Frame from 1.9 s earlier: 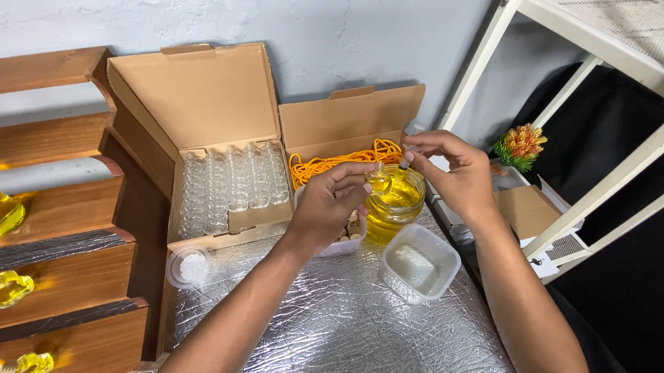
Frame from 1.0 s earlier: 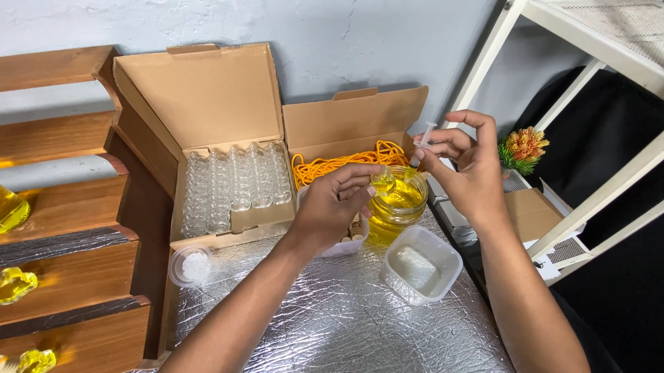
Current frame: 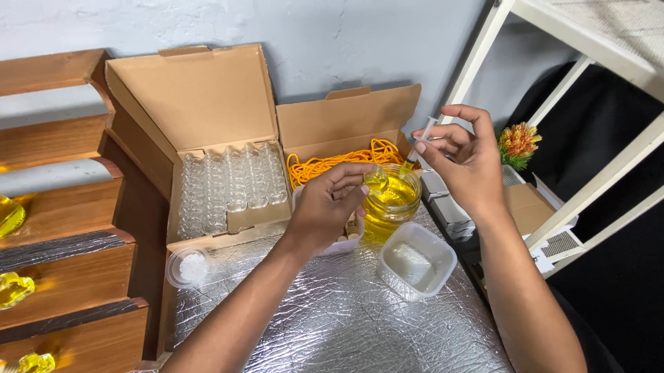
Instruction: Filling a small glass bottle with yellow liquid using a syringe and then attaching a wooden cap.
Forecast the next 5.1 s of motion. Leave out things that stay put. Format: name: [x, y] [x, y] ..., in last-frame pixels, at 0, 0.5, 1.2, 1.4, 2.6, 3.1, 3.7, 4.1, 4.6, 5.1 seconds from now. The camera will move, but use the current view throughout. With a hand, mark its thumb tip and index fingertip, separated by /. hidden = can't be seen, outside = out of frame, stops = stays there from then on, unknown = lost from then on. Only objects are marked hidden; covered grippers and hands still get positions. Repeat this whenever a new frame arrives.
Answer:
clear plastic syringe: [419, 145] [408, 131] [406, 126] [407, 131] [400, 131] [399, 132] [396, 133] stops
right hand: [417, 147]/[445, 109] [414, 125]/[434, 92] [412, 116]/[431, 87] [412, 123]/[431, 94] [401, 130]/[422, 91] [395, 136]/[415, 90] [393, 136]/[413, 91] stops

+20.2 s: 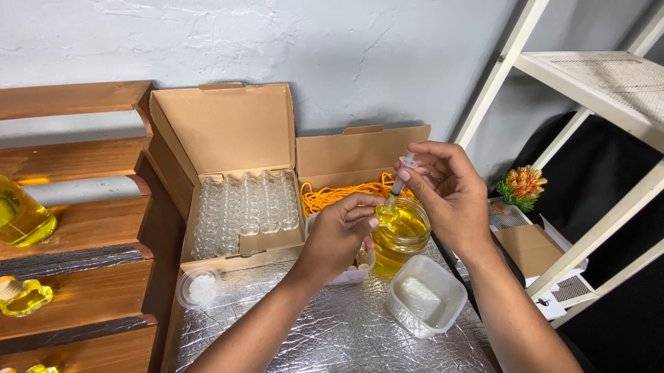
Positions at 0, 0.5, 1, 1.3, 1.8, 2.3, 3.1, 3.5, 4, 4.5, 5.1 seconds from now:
clear plastic syringe: [403, 174] [402, 176] [402, 176] [401, 176] [402, 175] [402, 175] [402, 176] [403, 176] [413, 174] [414, 187] [405, 197]
right hand: [405, 172]/[415, 144] [404, 174]/[414, 145] [402, 173]/[414, 144] [401, 173]/[413, 144] [402, 171]/[412, 145] [403, 172]/[414, 146] [402, 173]/[411, 149] [403, 172]/[412, 148] [416, 168]/[428, 144] [414, 186]/[410, 174] [402, 202]/[396, 192]

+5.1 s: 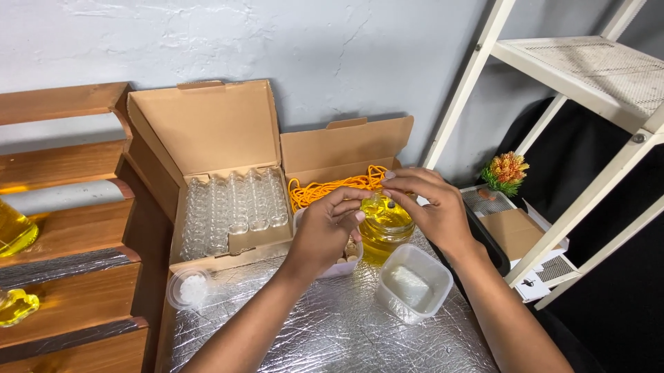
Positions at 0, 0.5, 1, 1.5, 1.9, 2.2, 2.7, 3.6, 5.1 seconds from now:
clear plastic syringe: [389, 189] [389, 194] [392, 193] [392, 190] [392, 189] [391, 189] [392, 189] [405, 176] [389, 167]
right hand: [386, 193]/[380, 184] [392, 196]/[384, 188] [395, 196]/[385, 186] [393, 195]/[383, 183] [393, 193]/[384, 181] [392, 193]/[384, 180] [392, 192]/[383, 179] [396, 175]/[414, 161] [390, 167]/[404, 139]

